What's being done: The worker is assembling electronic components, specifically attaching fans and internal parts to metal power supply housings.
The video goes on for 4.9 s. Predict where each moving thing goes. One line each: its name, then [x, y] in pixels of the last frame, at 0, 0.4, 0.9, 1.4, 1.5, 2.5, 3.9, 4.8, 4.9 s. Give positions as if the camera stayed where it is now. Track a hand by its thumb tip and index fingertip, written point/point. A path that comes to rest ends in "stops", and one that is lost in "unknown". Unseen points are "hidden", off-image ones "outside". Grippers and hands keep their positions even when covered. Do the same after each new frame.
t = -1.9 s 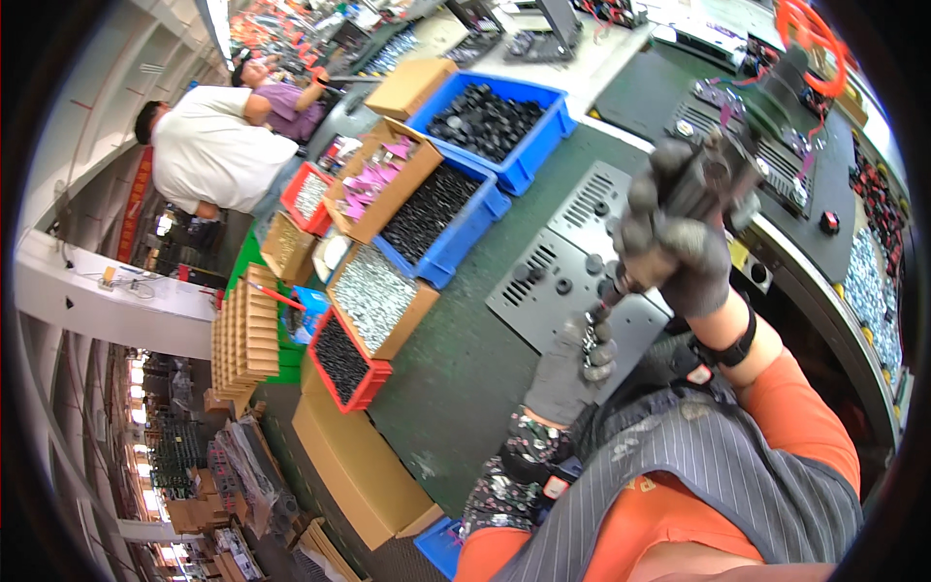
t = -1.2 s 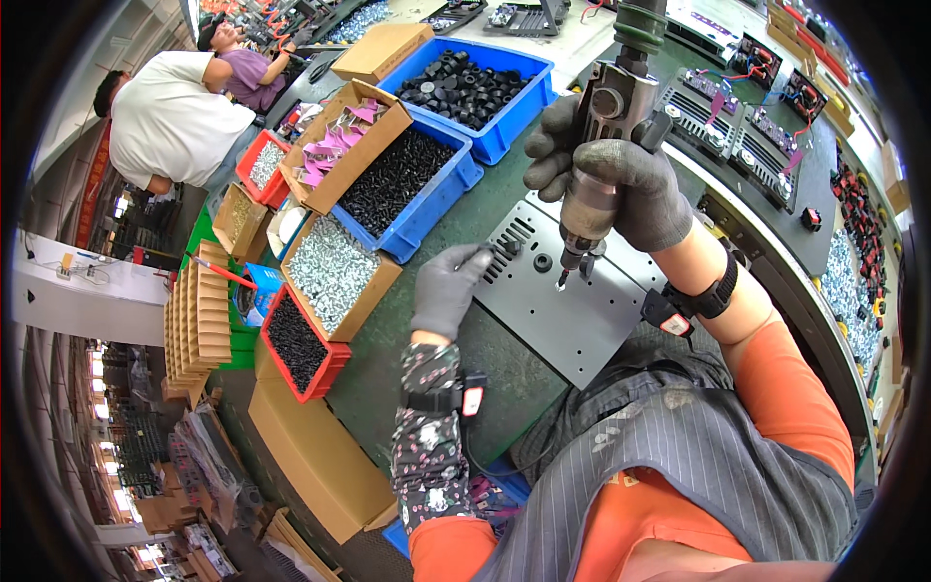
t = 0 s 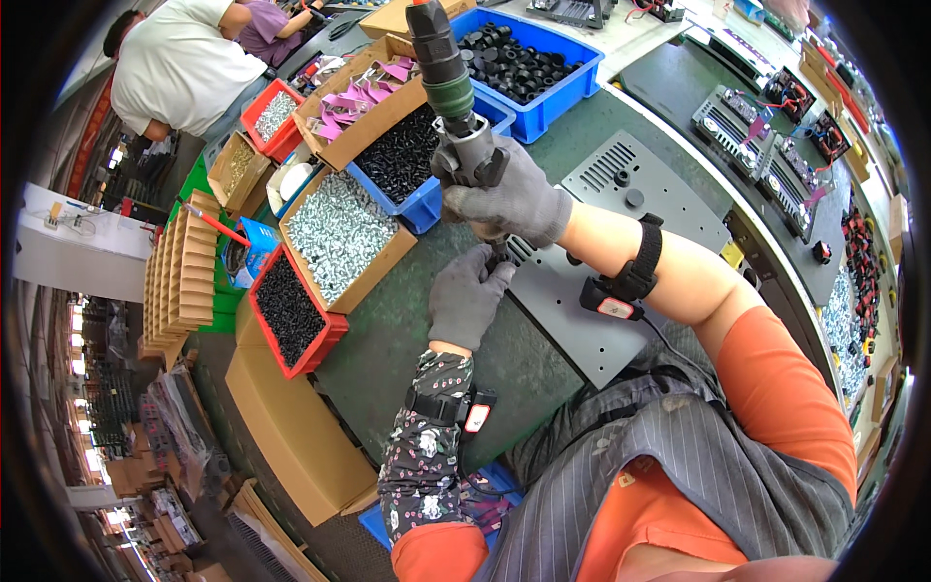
pneumatic screwdriver: [470, 150] [459, 158] [674, 163] [732, 192] [738, 195] [700, 128] [594, 85] [789, 200] [793, 201]
black round rubber foot: [536, 236] [536, 236] [536, 236] [536, 236] [536, 236] [547, 226] [575, 204] stops
handful of silver screws: hidden hidden [507, 313] [556, 330] [557, 330] hidden [537, 276] hidden hidden
left hand: [511, 270]/[494, 259] [507, 265]/[491, 256] [505, 274]/[517, 260] [553, 283]/[568, 271] [554, 283]/[571, 271] [553, 232]/[544, 218] [540, 242]/[551, 232] [583, 254]/[603, 296] [588, 254]/[607, 294]
right hand: [452, 202]/[452, 175] [446, 231]/[430, 180] [619, 227]/[599, 161] [675, 241]/[660, 182] [677, 246]/[663, 179] [678, 147]/[656, 119] [561, 129]/[558, 85] [746, 243]/[726, 169] [744, 242]/[724, 172]

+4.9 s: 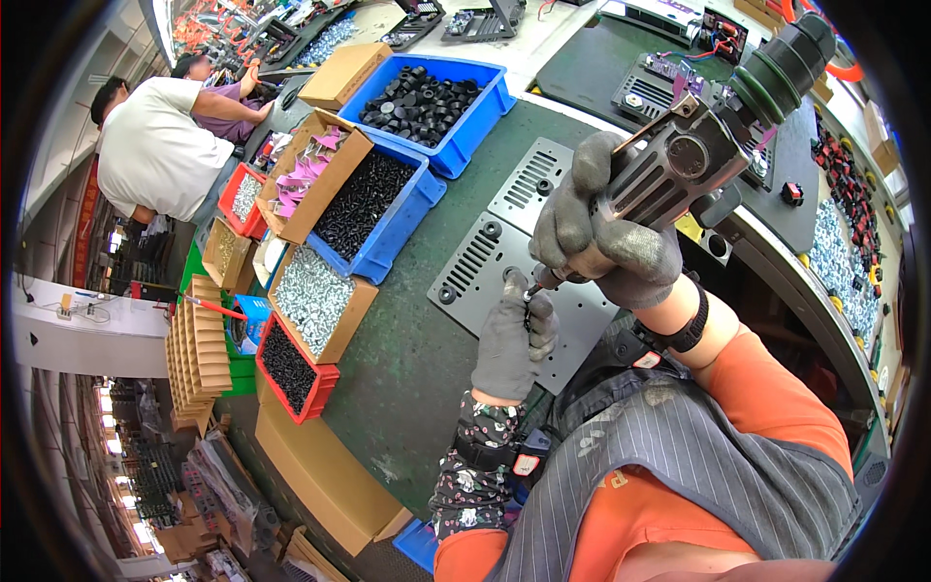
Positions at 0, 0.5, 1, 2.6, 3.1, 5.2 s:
pneumatic screwdriver: [669, 167] [673, 165] [560, 93] [625, 120] [667, 118] [595, 61]
black round rubber foot: [512, 274] [512, 274] [497, 212] [508, 204] stops
handful of silver screws: hidden hidden hidden [508, 309] hidden [469, 286]
left hand: [511, 273]/[536, 306] [527, 273]/[543, 294] [500, 217]/[484, 199] [504, 264]/[521, 250] [552, 250]/[571, 239] [455, 256]/[473, 240]
right hand: [606, 237]/[582, 167] [627, 213]/[599, 160] [524, 120]/[524, 96] [580, 166]/[554, 120] [665, 128]/[632, 106] [556, 92]/[544, 64]

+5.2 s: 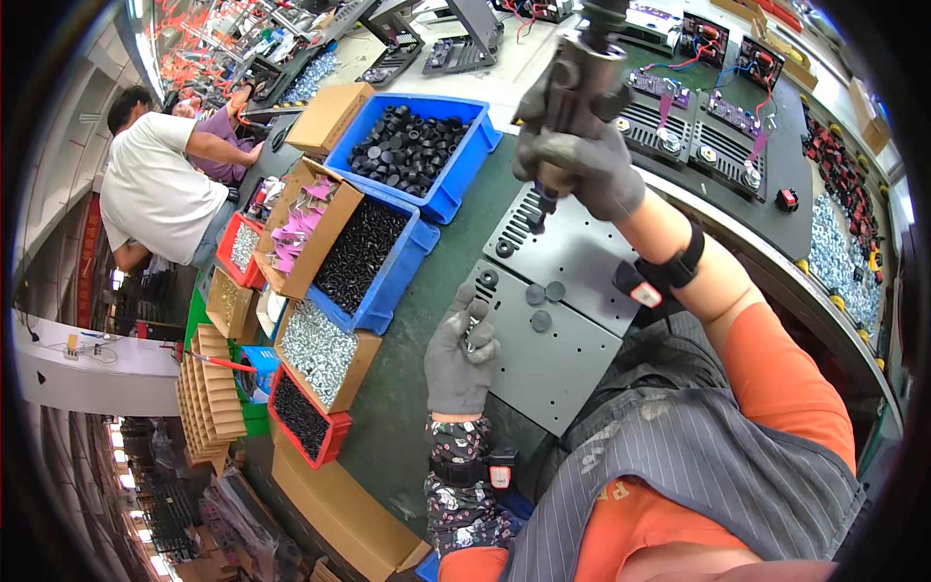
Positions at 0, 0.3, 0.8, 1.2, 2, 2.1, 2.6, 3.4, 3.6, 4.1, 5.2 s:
pneumatic screwdriver: [579, 102] [652, 183] [683, 238] [700, 249] [704, 173] [706, 170] [734, 149] [673, 159] [668, 165] [689, 152] [679, 245]
black round rubber foot: [535, 223] [535, 223] [535, 223] [535, 223] [519, 206] [525, 203] [652, 246] [655, 237] [653, 246] [653, 246] hidden
handful of silver screws: [470, 333] [496, 349] [533, 365] hidden hidden hidden hidden hidden [567, 257] [518, 354] hidden
left hand: [453, 305]/[470, 287] [483, 317]/[499, 297] [521, 321]/[549, 314] [533, 305]/[565, 311] [509, 222]/[509, 201] [517, 212]/[514, 197] [645, 264]/[639, 242] [656, 244]/[643, 235] [578, 221]/[581, 212] [502, 315]/[520, 324] [507, 338]/[532, 376]
right hand: [540, 141]/[527, 109] [608, 240]/[586, 183] [625, 300]/[598, 218] [649, 311]/[631, 234] [702, 186]/[670, 156] [703, 185]/[670, 155] [719, 164]/[695, 138] [652, 199]/[636, 160] [641, 202]/[628, 163] [651, 194]/[641, 153] [618, 309]/[585, 224]

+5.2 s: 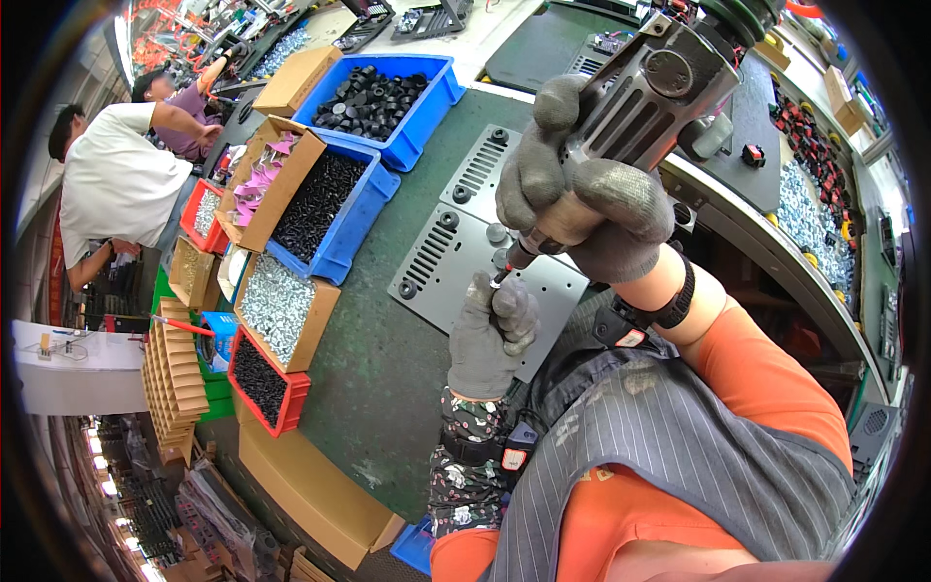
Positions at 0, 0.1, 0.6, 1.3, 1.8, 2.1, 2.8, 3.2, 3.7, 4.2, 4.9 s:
pneumatic screwdriver: [640, 116] [652, 121] [710, 126] [711, 129] [663, 139] [655, 144] [662, 135] [597, 163] [581, 144] [611, 129] [641, 168]
black round rubber foot: [518, 230] [518, 230] [518, 230] [518, 230] [518, 230] [518, 230] [580, 263] [579, 256] stops
handful of silver screws: hidden hidden hidden hidden hidden hidden hidden hidden [509, 283] [481, 316] hidden
left hand: [471, 270]/[498, 310] [479, 268]/[504, 311] [502, 256]/[523, 303] [523, 247]/[537, 295] [558, 261]/[563, 281] [556, 252]/[551, 255] [582, 273]/[567, 252] [588, 266]/[568, 258] [517, 246]/[503, 234] [474, 282]/[476, 256] [496, 281]/[533, 279]
right hand: [584, 179]/[545, 106] [603, 183]/[557, 109] [676, 179]/[633, 98] [694, 145]/[646, 92] [667, 132]/[636, 111] [661, 120]/[635, 113] [623, 176]/[607, 132] [562, 227]/[554, 200] [566, 207]/[535, 165] [571, 182]/[532, 129] [590, 224]/[557, 151]

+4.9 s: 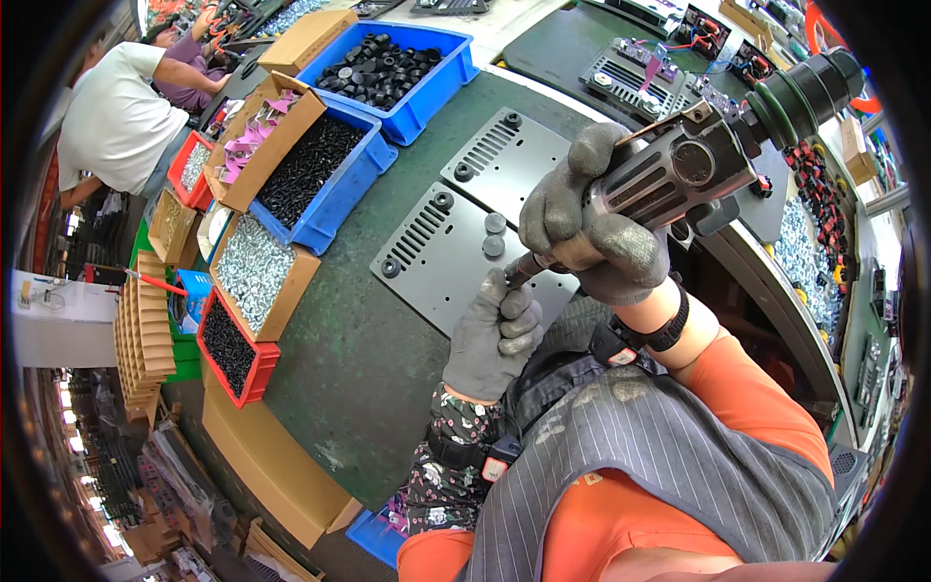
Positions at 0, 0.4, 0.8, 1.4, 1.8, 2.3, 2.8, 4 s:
pneumatic screwdriver: [662, 178] [672, 153] [685, 164] [610, 207] [600, 204] [684, 168] [654, 156] [631, 205]
black round rubber foot: [493, 246] [491, 249] [520, 271] [555, 293] [560, 285] [560, 285] [560, 285] hidden
black round rubber foot: [495, 223] [495, 223] [495, 223] [495, 223] [495, 223] [495, 223] [495, 223] [457, 326]
handful of silver screws: hidden hidden hidden hidden [471, 291] [490, 321] [497, 309] hidden
left hand: [485, 272]/[523, 275] [491, 271]/[479, 247] [513, 276]/[496, 258] [561, 301]/[544, 287] [472, 252]/[486, 245] [493, 272]/[516, 259] [492, 270]/[515, 276] [479, 337]/[459, 314]
right hand: [600, 228]/[574, 146] [666, 154]/[627, 114] [665, 191]/[626, 146] [553, 266]/[549, 230] [549, 270]/[538, 231] [612, 226]/[595, 146] [600, 207]/[585, 149] [598, 265]/[559, 206]

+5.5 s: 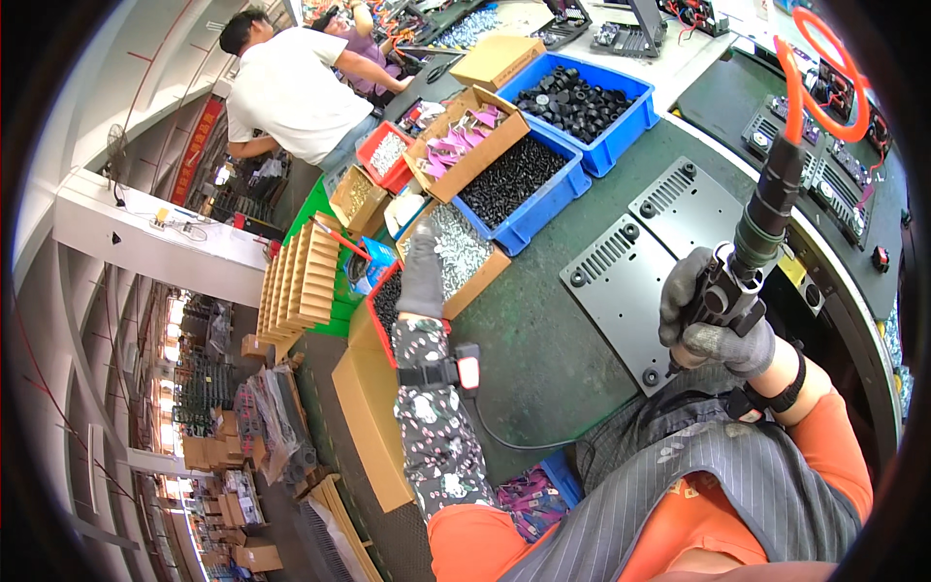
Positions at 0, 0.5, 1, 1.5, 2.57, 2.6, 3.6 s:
pneumatic screwdriver: [724, 294] [716, 248] [689, 342] [666, 343] [663, 354] [664, 354] [773, 394]
handful of black screws: hidden hidden hidden [394, 310] [399, 313] [408, 310] [680, 336]
left hand: [431, 220]/[440, 220] [638, 318]/[635, 272] [641, 295]/[645, 276] [405, 301]/[380, 294] [381, 301]/[387, 298] [393, 298]/[399, 296] [684, 302]/[687, 307]
right hand: [696, 340]/[689, 290] [758, 248]/[678, 223] [679, 370]/[662, 338] [654, 367]/[654, 340] [649, 377]/[648, 351] [650, 377]/[647, 353] [772, 434]/[751, 379]

